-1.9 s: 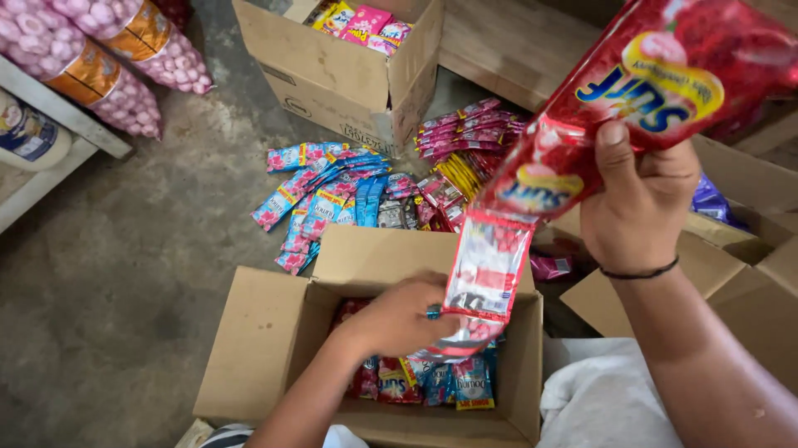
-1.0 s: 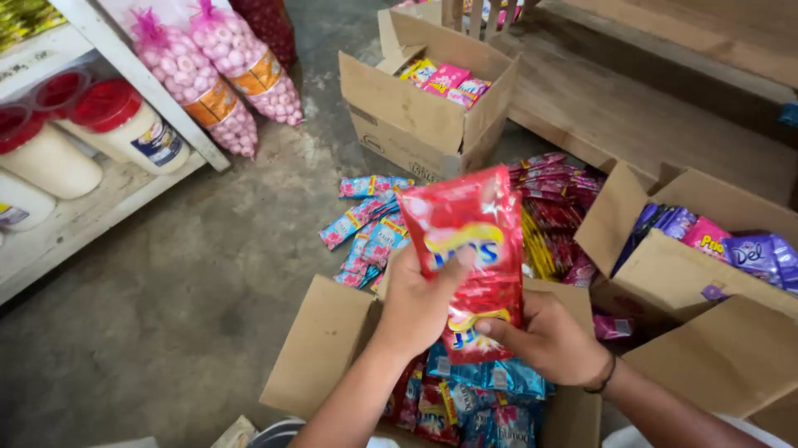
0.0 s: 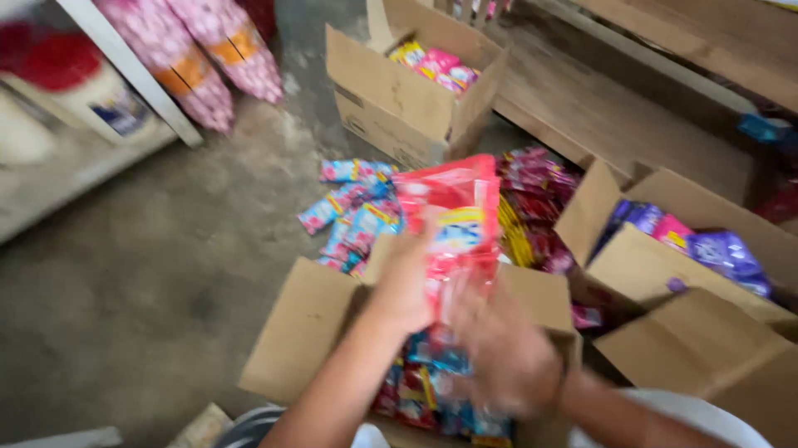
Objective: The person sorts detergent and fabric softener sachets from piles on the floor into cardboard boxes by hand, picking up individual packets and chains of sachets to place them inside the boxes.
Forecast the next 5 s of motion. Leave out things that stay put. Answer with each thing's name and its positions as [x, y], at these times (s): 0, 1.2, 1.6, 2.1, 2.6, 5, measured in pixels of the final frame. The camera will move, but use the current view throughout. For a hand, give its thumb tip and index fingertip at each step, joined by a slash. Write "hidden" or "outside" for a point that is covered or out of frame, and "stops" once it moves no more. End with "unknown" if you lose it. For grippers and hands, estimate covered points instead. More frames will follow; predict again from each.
red Surf sachet strip: [451, 236] [539, 234] [534, 264] [590, 236] [493, 293] [394, 328]
left hand: [423, 214]/[455, 210] [568, 351]/[537, 262] [577, 286]/[530, 191] [541, 326]/[521, 270] [491, 294]/[495, 273] [439, 337]/[449, 328]
right hand: [454, 393]/[446, 307] [560, 213]/[507, 210] [556, 239]/[517, 232] [609, 241]/[559, 220] [478, 381]/[485, 338] [538, 189]/[535, 199]

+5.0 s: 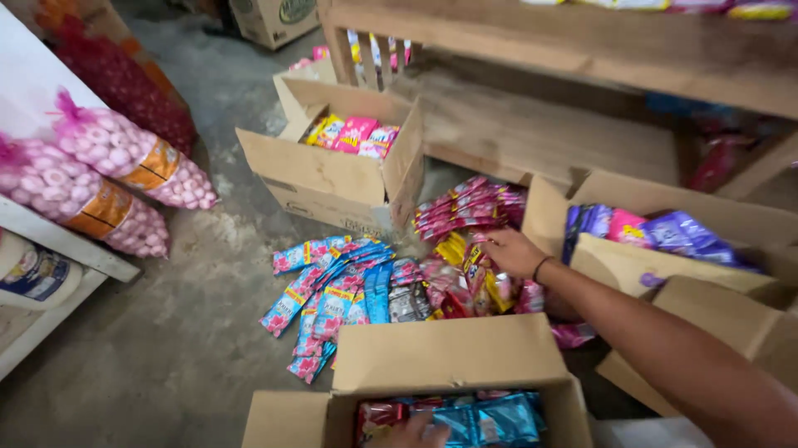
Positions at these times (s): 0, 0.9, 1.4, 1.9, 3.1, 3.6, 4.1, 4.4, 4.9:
pink Surf sachet strip: [496, 276] outside [445, 430] [370, 387] outside outside outside outside [447, 417]
left hand: outside/[442, 430] [509, 422]/[528, 380] [389, 350]/[426, 318] [302, 290]/[322, 261] outside/[537, 418] outside/[493, 406] [453, 420]/[437, 359] outside/[465, 376] [429, 369]/[419, 333]
right hand: [482, 245]/[483, 254] [531, 327]/[507, 258] [466, 422]/[460, 331] outside/[437, 401] [533, 263]/[540, 240] [507, 289]/[518, 233] [483, 392]/[466, 368] [488, 346]/[488, 338] [468, 429]/[455, 383]

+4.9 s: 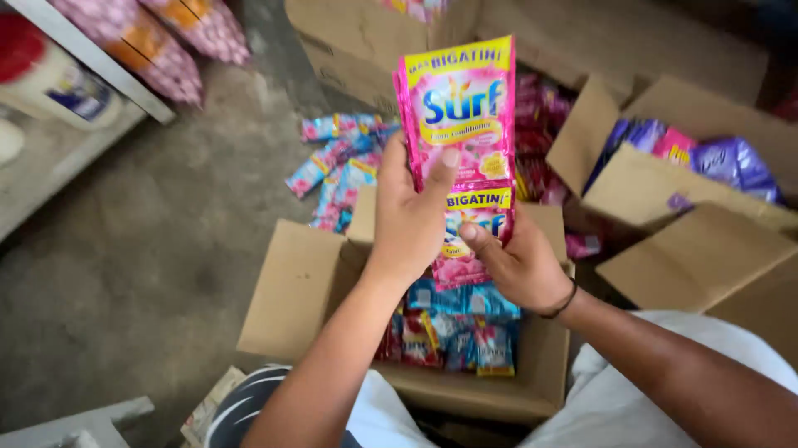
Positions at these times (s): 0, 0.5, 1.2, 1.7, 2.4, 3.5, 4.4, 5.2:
pink Surf sachet strip: [461, 168] [499, 316] [516, 314] [499, 357] [494, 325] stops
pink Downy sachet strip: hidden hidden hidden hidden [520, 226] [470, 189] [478, 114] [445, 126]
left hand: [448, 157]/[442, 135] [496, 303]/[501, 289] [514, 307]/[524, 286] [509, 319]/[519, 291] [513, 313]/[514, 292] [494, 272]/[486, 228] [338, 143]/[381, 132] [364, 67]/[442, 34]
right hand: [468, 231]/[464, 199] [498, 354]/[488, 341] [505, 361]/[501, 330] [499, 320]/[505, 324] [521, 206]/[525, 204] [489, 209]/[498, 203] [602, 141]/[599, 109] [514, 231]/[508, 179]

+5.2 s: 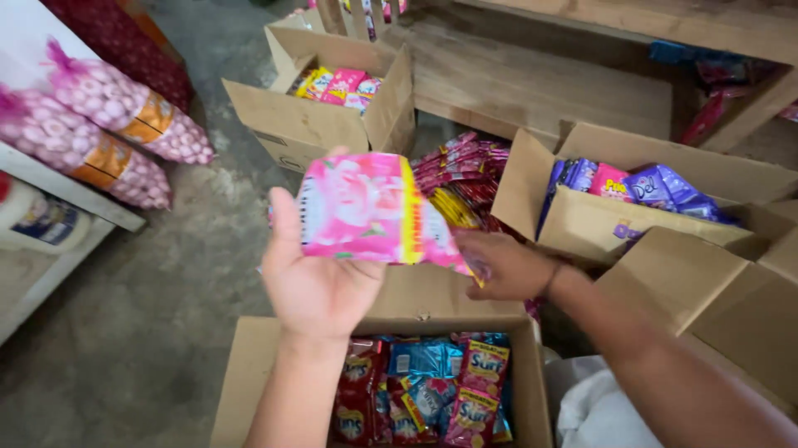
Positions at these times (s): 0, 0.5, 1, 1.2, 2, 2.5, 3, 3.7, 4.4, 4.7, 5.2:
pink Downy sachet strip: [374, 214] [444, 220] [386, 248] [364, 302] [405, 346] [430, 321] [400, 313] [445, 314] [431, 327] [408, 320] [422, 334]
left hand: [269, 191]/[339, 151] [519, 313]/[450, 245] [292, 194]/[340, 177] [323, 233]/[369, 230] [361, 283]/[371, 264] [427, 348]/[440, 318] [357, 274]/[382, 255] [424, 378]/[454, 342] [389, 333]/[437, 324] [337, 264]/[411, 258] [332, 285]/[420, 286]
right hand: [469, 293]/[454, 244] [467, 232]/[456, 193] [453, 280]/[430, 267] [435, 282]/[397, 316] [414, 361]/[400, 368] [459, 279]/[419, 288] [422, 385]/[410, 378] [451, 308]/[426, 314] [458, 272]/[423, 278] [465, 286]/[412, 326] [495, 249]/[401, 300]

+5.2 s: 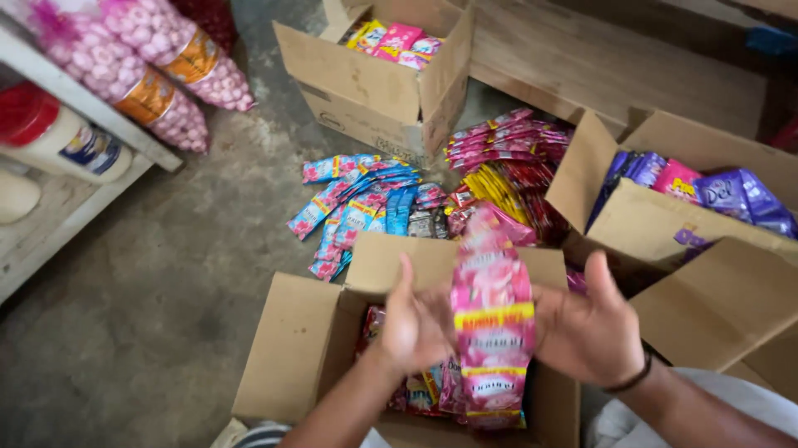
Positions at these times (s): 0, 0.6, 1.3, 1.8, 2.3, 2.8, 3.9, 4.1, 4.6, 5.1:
pink Downy sachet strip: [493, 324] [524, 317] [534, 324] [451, 309] [424, 310] [504, 314] [428, 276] [446, 300] [515, 311] [400, 240]
left hand: [402, 254]/[491, 271] [438, 268]/[526, 308] [499, 346]/[530, 342] [435, 268]/[463, 252] [370, 235]/[368, 215] [518, 327]/[513, 291] [375, 220]/[370, 205] [409, 241]/[409, 223] [527, 316]/[529, 278] [353, 197]/[361, 179]
right hand: [601, 251]/[480, 285] [588, 273]/[510, 272] [588, 241]/[519, 253] [479, 365]/[460, 351] [496, 359]/[482, 345] [529, 309]/[530, 292] [489, 330]/[483, 327] [505, 346]/[493, 337] [529, 297]/[534, 293] [471, 339]/[461, 331]

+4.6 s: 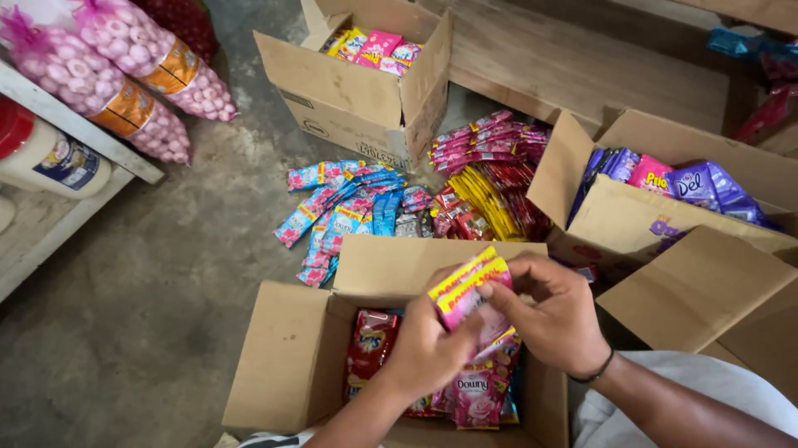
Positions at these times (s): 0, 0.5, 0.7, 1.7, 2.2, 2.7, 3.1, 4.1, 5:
pink Downy sachet strip: [474, 305] [357, 246] [341, 259] [354, 287] [425, 290] [369, 244] [297, 164] [477, 298] [459, 284]
left hand: [482, 309]/[483, 271] [297, 206]/[307, 187] [270, 211]/[277, 193] [258, 214]/[283, 196] [398, 282]/[420, 242] [305, 213]/[341, 224] [97, 8]/[174, 93] [440, 286]/[473, 257] [460, 275]/[454, 242]
right hand: [488, 291]/[492, 285] [438, 337]/[429, 331] [440, 337]/[432, 329] [454, 385]/[435, 372] [492, 286]/[437, 271] [457, 327]/[429, 305] [435, 354]/[425, 350] [500, 298]/[482, 266] [497, 292]/[513, 213]

